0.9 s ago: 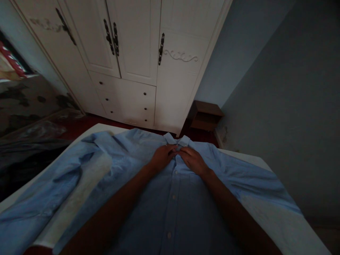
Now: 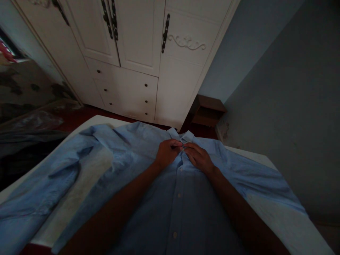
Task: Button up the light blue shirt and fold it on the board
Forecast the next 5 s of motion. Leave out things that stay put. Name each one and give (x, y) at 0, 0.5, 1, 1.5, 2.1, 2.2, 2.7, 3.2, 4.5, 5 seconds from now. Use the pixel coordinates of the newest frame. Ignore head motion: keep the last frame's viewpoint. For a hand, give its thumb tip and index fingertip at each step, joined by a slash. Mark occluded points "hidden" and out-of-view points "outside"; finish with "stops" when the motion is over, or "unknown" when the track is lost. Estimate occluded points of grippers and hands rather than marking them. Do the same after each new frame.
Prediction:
left hand: (181, 148)/(183, 146) (180, 149)/(185, 147) (183, 155)/(186, 149) (182, 152)/(182, 149) (181, 151)/(181, 147) (181, 151)/(181, 147) (181, 149)/(177, 147) (181, 148)/(176, 148) (179, 149)/(176, 150) (182, 150)/(181, 148)

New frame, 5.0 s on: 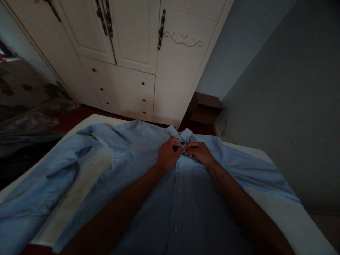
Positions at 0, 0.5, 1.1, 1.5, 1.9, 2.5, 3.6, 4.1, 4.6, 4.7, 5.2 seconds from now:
light blue button-up shirt: (178, 191) (179, 191) (179, 191) (179, 191) (178, 191) (179, 191) (175, 184) (175, 185) (174, 184) (175, 185) (177, 187)
left hand: (181, 147)/(180, 145) (179, 147)/(178, 146) (178, 146)/(176, 145) (179, 146)/(176, 145) (179, 146)/(176, 145) (179, 147)/(177, 145) (171, 146)/(162, 133) (168, 143)/(164, 136) (144, 140)/(137, 131) (132, 135)/(125, 127) (143, 142)/(138, 129)
right hand: (183, 150)/(183, 151) (183, 150)/(184, 154) (181, 151)/(182, 151) (180, 151)/(182, 152) (182, 150)/(183, 151) (186, 143)/(186, 146) (220, 152)/(218, 152) (212, 152)/(208, 146) (179, 162)/(174, 147) (184, 161)/(180, 146) (207, 166)/(208, 149)

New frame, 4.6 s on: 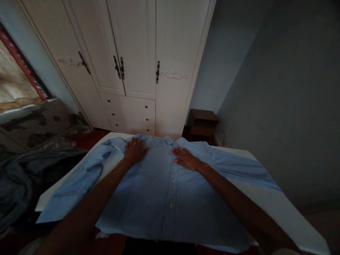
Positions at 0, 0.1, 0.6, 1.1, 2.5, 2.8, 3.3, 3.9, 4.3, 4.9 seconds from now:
light blue button-up shirt: (172, 181) (173, 182) (174, 182) (174, 182) (175, 181) (174, 184) (173, 204) (173, 221) (173, 215) (174, 202)
left hand: (147, 148)/(142, 142) (139, 144)/(134, 140) (146, 148)/(143, 140) (171, 193)/(170, 171) unknown
right hand: (174, 162)/(171, 152) (178, 162)/(175, 150) (197, 164)/(196, 151) (195, 191)/(194, 173) (243, 254)/(240, 241) (241, 252)/(241, 242) outside outside outside (259, 250)/(255, 236)

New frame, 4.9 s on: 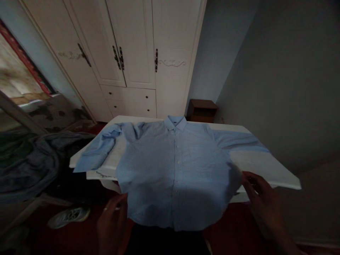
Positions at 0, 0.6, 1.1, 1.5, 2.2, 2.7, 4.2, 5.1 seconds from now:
light blue button-up shirt: (177, 172) (177, 172) (177, 165) (177, 165) (178, 165) stops
right hand: (242, 179)/(240, 174) (199, 144)/(194, 141) (181, 128)/(174, 124) (180, 130)/(177, 126) (179, 128)/(179, 128) (176, 127)/(176, 129) (177, 128)/(177, 128) (176, 130)/(177, 130)

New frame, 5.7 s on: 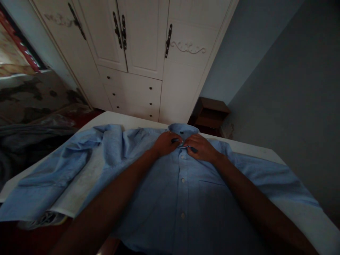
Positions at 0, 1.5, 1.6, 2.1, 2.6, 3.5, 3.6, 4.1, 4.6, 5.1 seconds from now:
right hand: (188, 147)/(184, 148) (187, 145)/(185, 145) (187, 145)/(186, 145) (185, 145)/(185, 143) (186, 145)/(185, 144) (188, 142)/(189, 142) (187, 144)/(187, 144) stops

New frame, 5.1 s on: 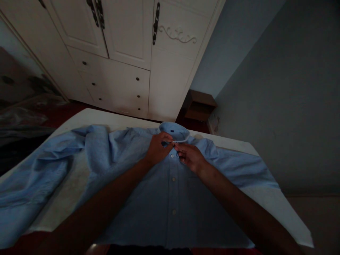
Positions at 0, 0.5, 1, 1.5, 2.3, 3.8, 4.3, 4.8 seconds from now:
left hand: (173, 143)/(171, 140) (173, 142)/(169, 137) (172, 142)/(168, 135) (171, 144)/(172, 136) (171, 142)/(171, 140) (172, 145)/(175, 138) (169, 147)/(173, 140) (169, 147)/(172, 147)
right hand: (175, 145)/(176, 145) (176, 147)/(175, 146) (174, 147)/(172, 147) (175, 148)/(172, 148) (172, 147)/(174, 148) (174, 148)/(175, 149) (172, 150)/(172, 153) (170, 151)/(170, 153)

